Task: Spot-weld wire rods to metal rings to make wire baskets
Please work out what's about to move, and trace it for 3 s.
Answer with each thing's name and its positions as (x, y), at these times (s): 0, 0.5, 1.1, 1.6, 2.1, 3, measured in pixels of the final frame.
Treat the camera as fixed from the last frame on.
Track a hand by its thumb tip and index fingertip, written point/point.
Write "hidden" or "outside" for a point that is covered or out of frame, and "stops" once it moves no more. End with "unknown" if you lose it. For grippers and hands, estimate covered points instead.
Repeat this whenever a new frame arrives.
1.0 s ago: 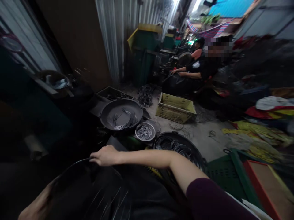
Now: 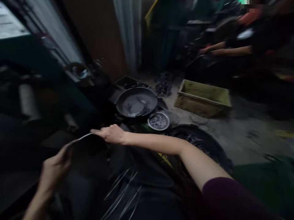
wire basket frame with metal ring: (106, 174) (111, 189) (98, 172) (97, 169) (99, 167) (96, 169)
left hand: (69, 159)/(71, 149) (83, 162)/(87, 157) (64, 148)/(68, 143) (61, 146)/(66, 141) (62, 144)/(67, 142) (58, 145)/(64, 146)
right hand: (103, 136)/(90, 132) (102, 149)/(94, 148) (83, 135)/(81, 135) (79, 134)/(79, 134) (79, 133)/(82, 132) (76, 133)/(84, 134)

